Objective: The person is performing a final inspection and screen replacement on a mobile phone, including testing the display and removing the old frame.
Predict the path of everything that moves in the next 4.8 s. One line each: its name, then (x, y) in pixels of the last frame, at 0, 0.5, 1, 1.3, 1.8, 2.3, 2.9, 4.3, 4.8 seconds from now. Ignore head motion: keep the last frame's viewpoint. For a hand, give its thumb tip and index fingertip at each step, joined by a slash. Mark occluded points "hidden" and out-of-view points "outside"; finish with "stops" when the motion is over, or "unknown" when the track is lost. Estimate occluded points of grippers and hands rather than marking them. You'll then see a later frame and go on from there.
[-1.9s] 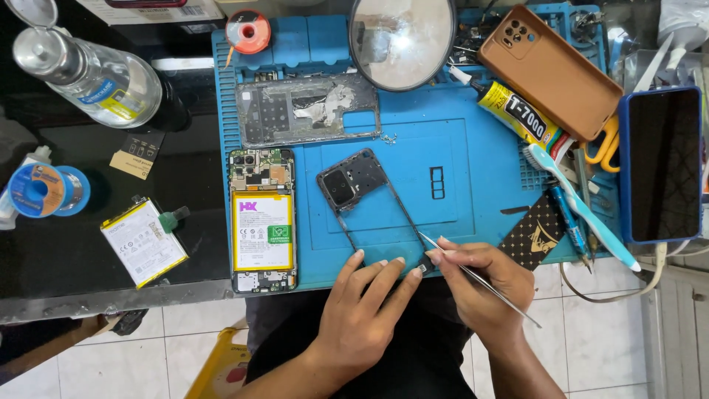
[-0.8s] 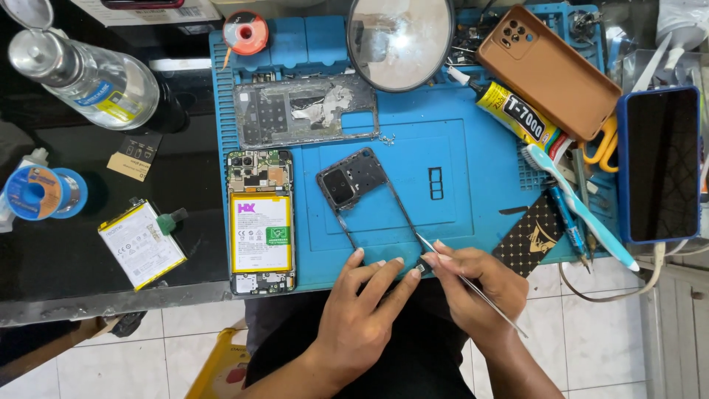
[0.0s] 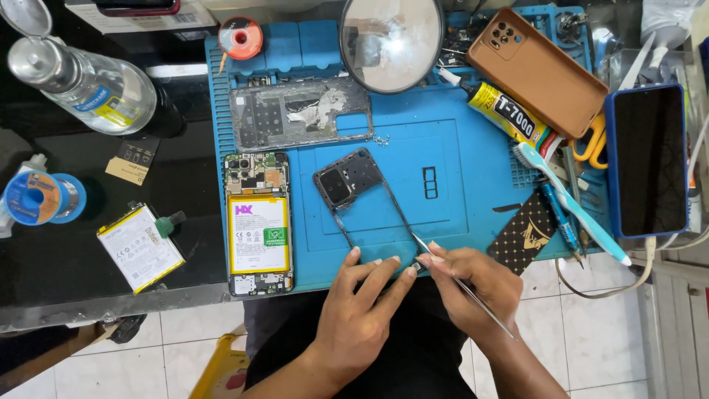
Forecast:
thin metal scalpel tool: (464, 287) (461, 282) (466, 289) (468, 294) (472, 313) (464, 317) (466, 318) (468, 322) (457, 298)
right hand: (423, 263)/(437, 272) (421, 259)/(431, 266) (424, 264)/(433, 269) (424, 267)/(434, 271) (427, 283)/(444, 296) (428, 282)/(439, 297) (429, 283)/(438, 292) (429, 285)/(438, 297) (424, 269)/(429, 275)

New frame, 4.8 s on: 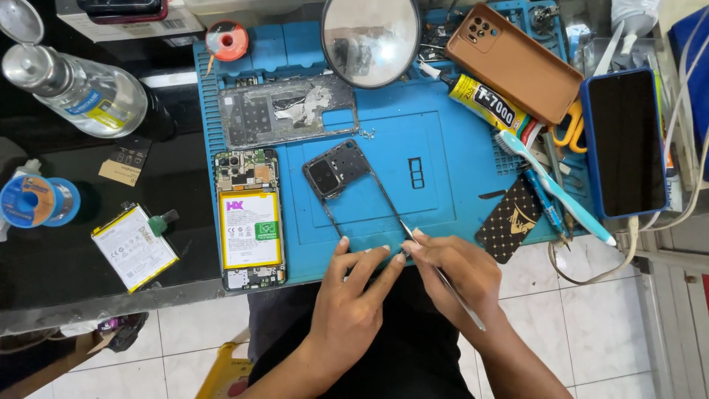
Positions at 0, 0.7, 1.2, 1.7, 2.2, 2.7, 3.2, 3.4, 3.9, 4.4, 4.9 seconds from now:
black phone midframe: (360, 212) (360, 211) (370, 205) (405, 279) (367, 253) (366, 249) (364, 245) stops
thin metal scalpel tool: (443, 277) (500, 296) (490, 286) (518, 238) (516, 216) (486, 245) (479, 247) (463, 233) (443, 223) (437, 222) (437, 223)
left hand: (382, 271)/(400, 255) (383, 287)/(393, 274) (400, 293)/(401, 275) (356, 260)/(365, 215) (351, 236)/(351, 207) (350, 236)/(348, 207) (411, 253)/(369, 197) (414, 262)/(372, 199) stops
right hand: (410, 251)/(415, 256) (454, 264)/(442, 227) (437, 262)/(441, 226) (446, 222)/(413, 224) (489, 185)/(448, 198) (439, 232)/(453, 227) (430, 228)/(442, 228) (419, 218)/(428, 214) (399, 210)/(414, 211) (396, 209)/(403, 206) (398, 211)/(409, 210)

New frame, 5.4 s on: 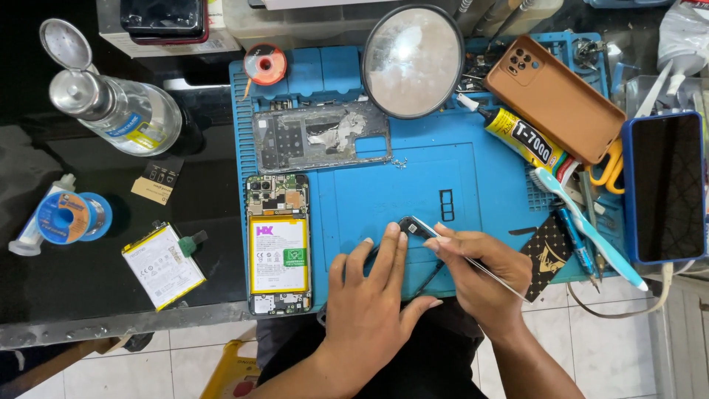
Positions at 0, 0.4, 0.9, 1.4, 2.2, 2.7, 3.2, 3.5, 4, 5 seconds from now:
thin metal scalpel tool: (470, 260) (472, 269) (444, 248) (444, 242) (442, 241) (443, 246) (440, 236) (509, 254) (460, 271) (473, 228)
right hand: (431, 249)/(440, 245) (438, 245)/(442, 244) (422, 229)/(418, 213) (417, 217)/(424, 219) (419, 218)/(418, 219) (419, 229)/(417, 218) (413, 215)/(421, 217) (474, 225)/(445, 220) (415, 245)/(427, 249) (430, 235)/(438, 223)

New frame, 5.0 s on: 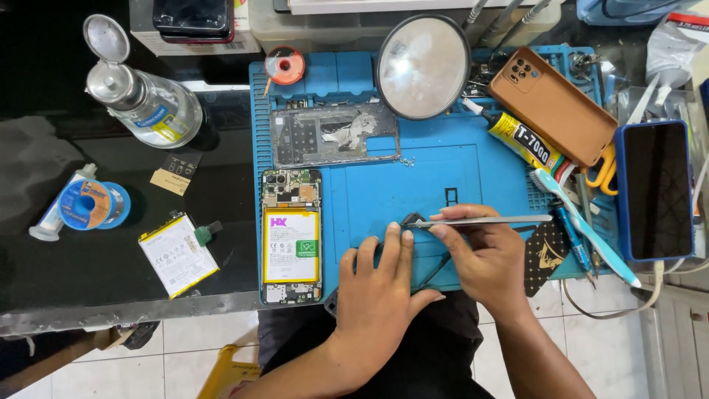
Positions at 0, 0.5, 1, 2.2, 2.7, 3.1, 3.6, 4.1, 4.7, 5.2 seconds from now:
thin metal scalpel tool: (479, 221) (476, 200) (463, 186) (465, 193) (467, 195) (469, 193) (466, 202) (477, 208) (501, 275) (492, 282)
right hand: (438, 227)/(445, 216) (434, 214)/(435, 207) (425, 204)/(425, 198) (427, 207)/(427, 200) (425, 208)/(427, 202) (426, 207)/(428, 201) (425, 211)/(426, 205) (436, 214)/(438, 208) (460, 255)/(471, 258) (451, 258)/(466, 264)

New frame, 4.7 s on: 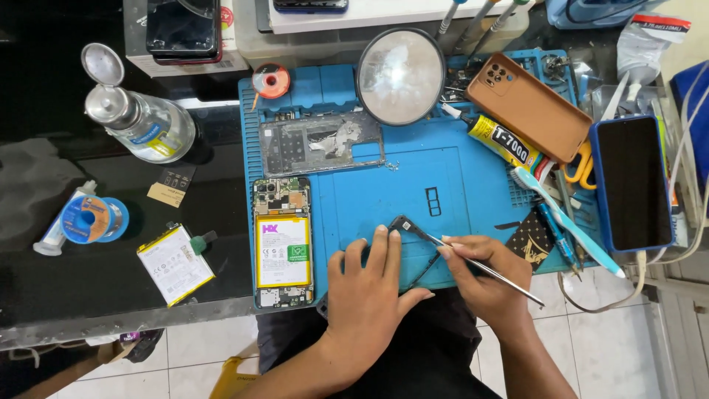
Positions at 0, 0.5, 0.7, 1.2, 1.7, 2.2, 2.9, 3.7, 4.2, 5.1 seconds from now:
thin metal scalpel tool: (483, 268) (473, 276) (468, 275) (461, 273) (463, 274) (471, 274) (467, 274) (465, 271) stops
left hand: (428, 292)/(393, 233) (430, 291)/(398, 221) stops
right hand: (443, 251)/(454, 253) (435, 254)/(448, 259) (432, 255)/(442, 256) (428, 253)/(435, 252) (433, 254)/(440, 256) (435, 254)/(450, 263) (433, 254)/(445, 258) (429, 253)/(439, 253) (427, 250)/(438, 250) (430, 249)/(443, 253)

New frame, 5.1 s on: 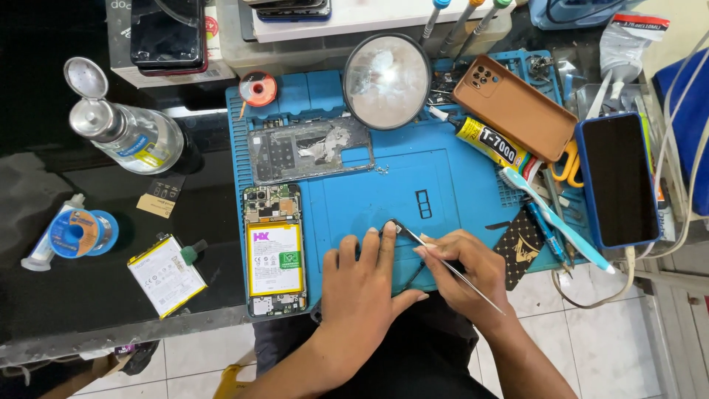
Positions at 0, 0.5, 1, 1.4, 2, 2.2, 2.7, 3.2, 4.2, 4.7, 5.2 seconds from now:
thin metal scalpel tool: (453, 270) (459, 270) (458, 275) (459, 276) (452, 278) (459, 280) (464, 282) (465, 281) (469, 275) (461, 274) (460, 274)
right hand: (419, 252)/(432, 256) (421, 252)/(432, 255) (421, 252)/(435, 259) (422, 255)/(436, 261) (418, 254)/(429, 257) (424, 260)/(435, 260) (428, 258)/(439, 262) (429, 259)/(441, 263) (432, 258)/(446, 261) (423, 256)/(435, 258) (423, 255)/(435, 255)

